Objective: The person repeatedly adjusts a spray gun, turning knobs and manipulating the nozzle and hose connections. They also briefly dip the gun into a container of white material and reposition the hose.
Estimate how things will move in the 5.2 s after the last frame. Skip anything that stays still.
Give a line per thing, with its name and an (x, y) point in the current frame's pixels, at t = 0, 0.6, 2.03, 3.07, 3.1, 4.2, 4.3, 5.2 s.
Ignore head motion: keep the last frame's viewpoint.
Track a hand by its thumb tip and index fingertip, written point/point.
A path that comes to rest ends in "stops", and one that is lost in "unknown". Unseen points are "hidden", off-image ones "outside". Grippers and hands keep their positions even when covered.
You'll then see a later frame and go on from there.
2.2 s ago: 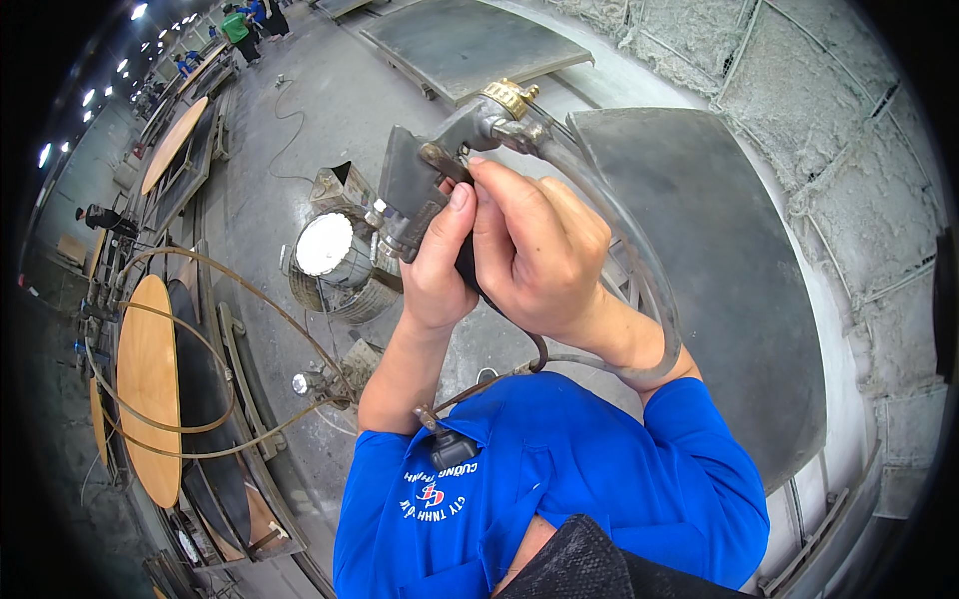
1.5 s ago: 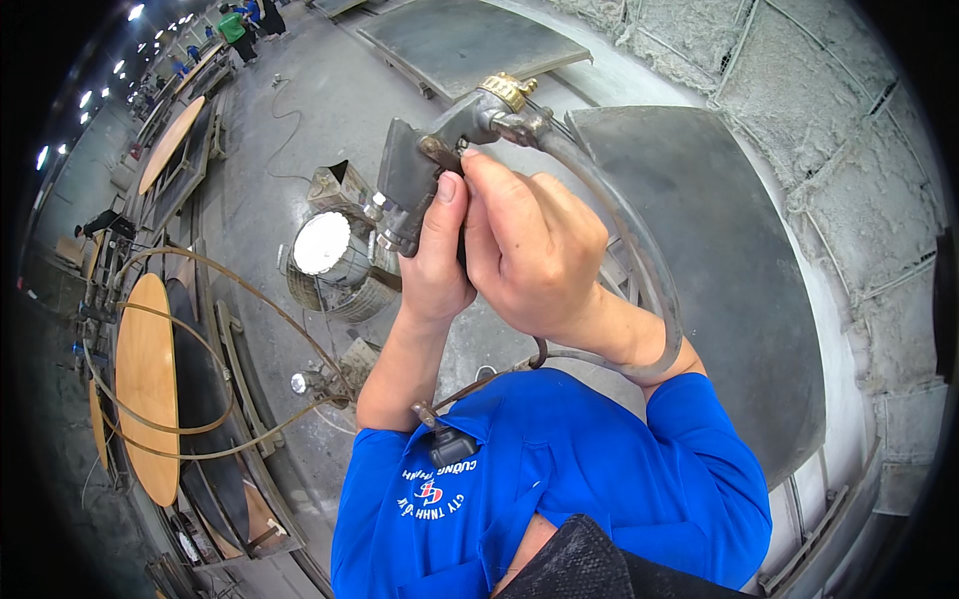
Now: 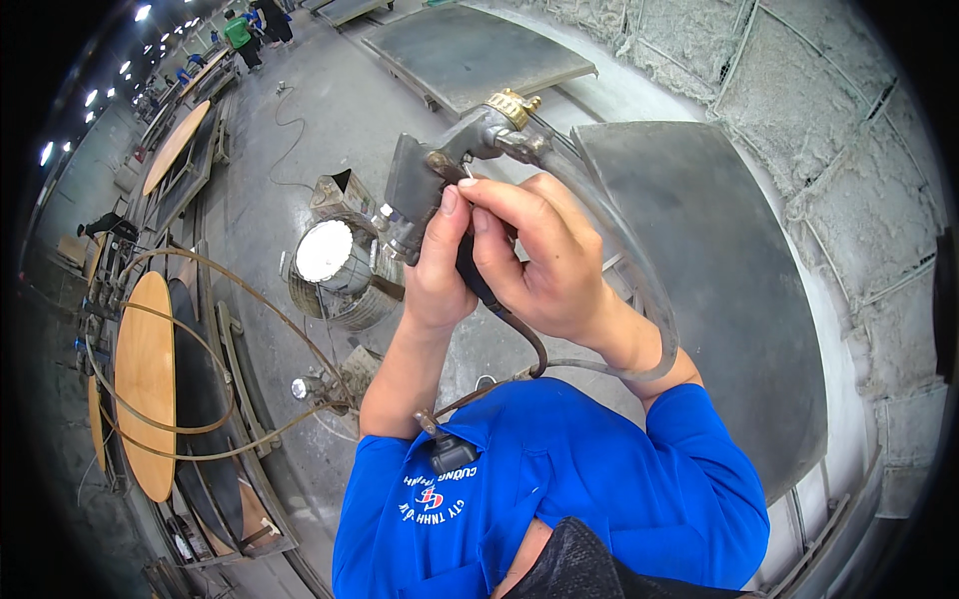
left hand: (419, 198)/(489, 195) (442, 189)/(494, 191) (425, 201)/(482, 183) (423, 210)/(478, 194) (424, 210)/(478, 193) (427, 217)/(476, 199) (422, 218)/(477, 200) (420, 211)/(475, 196)
right hand: (474, 220)/(463, 186) (487, 205)/(478, 176) (475, 216)/(467, 192) (483, 223)/(475, 201) (483, 223)/(474, 200) (477, 236)/(466, 216) (475, 235)/(463, 215) (479, 231)/(472, 214)

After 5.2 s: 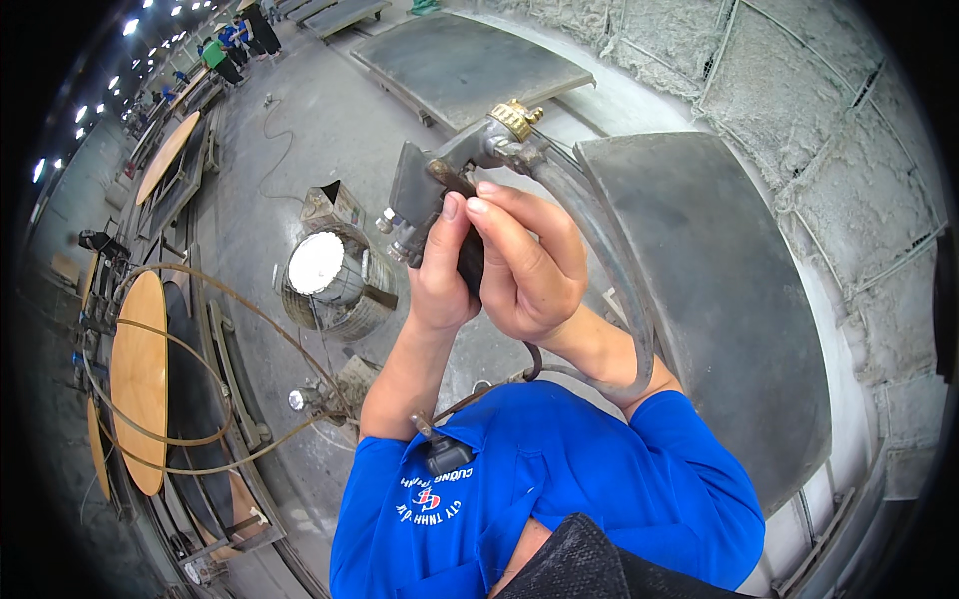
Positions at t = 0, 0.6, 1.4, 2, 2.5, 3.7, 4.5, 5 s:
metal spray gun with brass nozzle: (447, 175) (442, 179) (443, 188) (446, 191) (440, 198) (591, 333) (593, 316) (589, 314)
thin metal pin: hidden hidden (465, 194) (466, 202) (467, 209) (632, 301) hidden hidden
left hand: (418, 205)/(473, 190) (420, 210)/(479, 189) (428, 221)/(471, 196) (442, 220)/(483, 206) (438, 220)/(485, 212) (551, 315)/(574, 290) (560, 302)/(573, 276) (561, 300)/(571, 278)
right hand: (480, 220)/(474, 200) (474, 210)/(467, 188) (483, 229)/(477, 207) (474, 226)/(467, 202) (491, 255)/(472, 245) (650, 301)/(641, 291) (643, 307)/(622, 288) (636, 292)/(623, 282)

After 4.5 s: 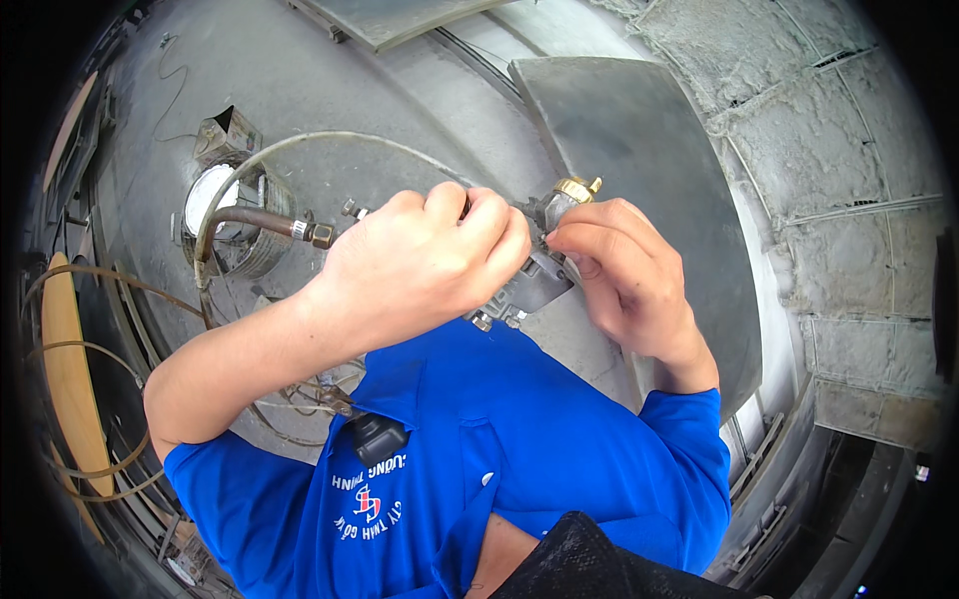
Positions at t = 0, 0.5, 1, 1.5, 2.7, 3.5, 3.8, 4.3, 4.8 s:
metal spray gun with brass nozzle: (512, 270) (507, 265) (504, 268) (502, 269) (500, 257) (500, 244) (500, 246) (498, 240) (504, 234)
left hand: (467, 249)/(485, 216) (468, 247)/(482, 218) (459, 251)/(478, 221) (456, 244)/(484, 217) (462, 233)/(480, 208) (452, 224)/(479, 196) (461, 226)/(479, 199) (460, 219)/(469, 195) (462, 217)/(474, 192)
right hand: (579, 257)/(554, 239) (570, 237)/(555, 230) (566, 232)/(556, 236) (566, 237)/(560, 239) (572, 227)/(566, 224) (565, 210)/(562, 207) (564, 213)/(557, 212) (556, 209)/(550, 207) (567, 215)/(552, 206)

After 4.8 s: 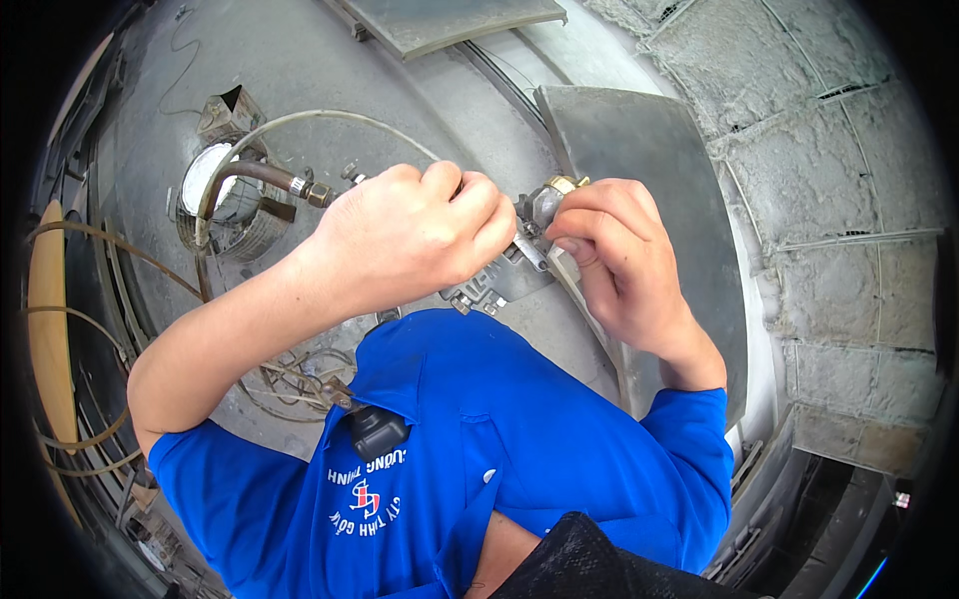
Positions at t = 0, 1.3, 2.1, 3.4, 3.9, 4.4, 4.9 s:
metal spray gun with brass nozzle: (501, 255) (498, 247) (495, 242) (504, 230) stops
thin metal pin: (551, 246) (549, 231) (577, 205) (552, 209) (549, 213) (556, 213) (556, 216)
left hand: (458, 231)/(473, 206) (457, 221)/(468, 198) (455, 221)/(469, 198) (456, 212)/(471, 180) stops
right hand: (569, 240)/(555, 231) (555, 219)/(554, 211) (559, 204)/(547, 212) (563, 221)/(562, 203) (556, 231)/(555, 207) (565, 234)/(562, 207) (568, 229)/(565, 212)

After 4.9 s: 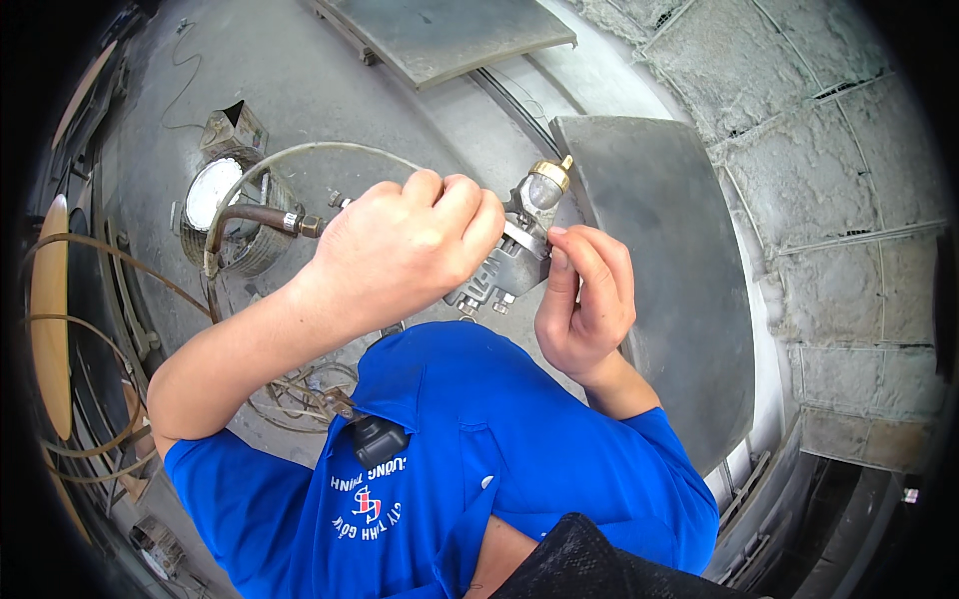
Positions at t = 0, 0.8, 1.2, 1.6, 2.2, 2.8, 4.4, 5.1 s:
thin metal pin: (544, 232) (569, 243) (545, 241) (547, 234) (579, 227) (550, 231) (548, 234) (545, 251)
left hand: (450, 236)/(464, 203) (441, 238)/(459, 211) (441, 234)/(458, 207) (447, 237)/(457, 206) (442, 235)/(456, 211) (447, 245)/(460, 216) (449, 241)/(463, 208) (445, 248)/(456, 221)
right hand: (557, 244)/(553, 229) (556, 242)/(544, 230) (545, 249)/(553, 238) (556, 240)/(556, 231) (572, 223)/(554, 219) (569, 225)/(553, 228) (550, 243)/(556, 231) (556, 256)/(556, 246)

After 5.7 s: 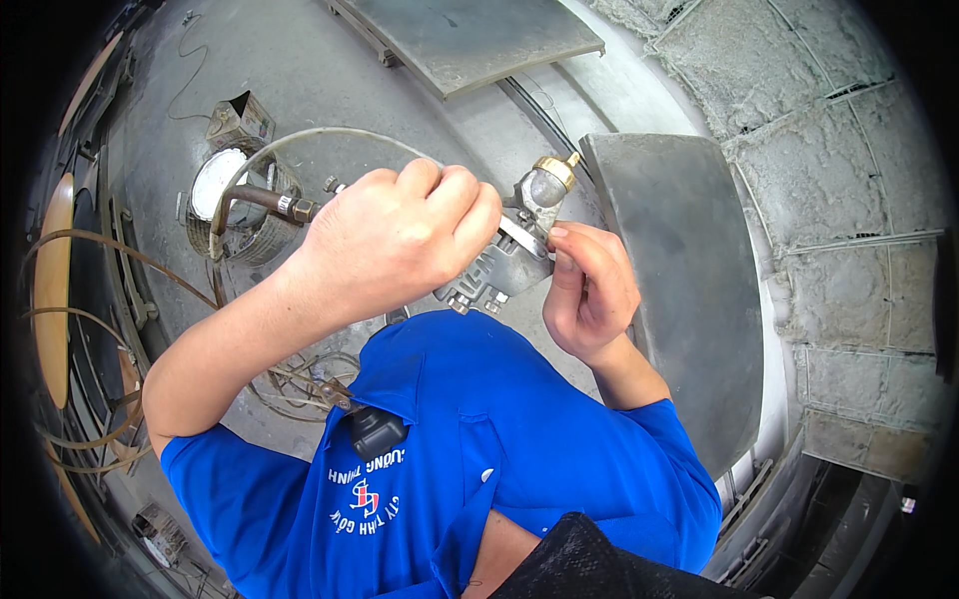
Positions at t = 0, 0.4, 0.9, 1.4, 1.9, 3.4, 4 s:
right hand: (550, 241)/(553, 230) (541, 234)/(544, 218) (554, 241)/(547, 230) (570, 239)/(555, 227) (555, 235)/(554, 223) (550, 224)/(535, 223) (546, 226)/(531, 227)

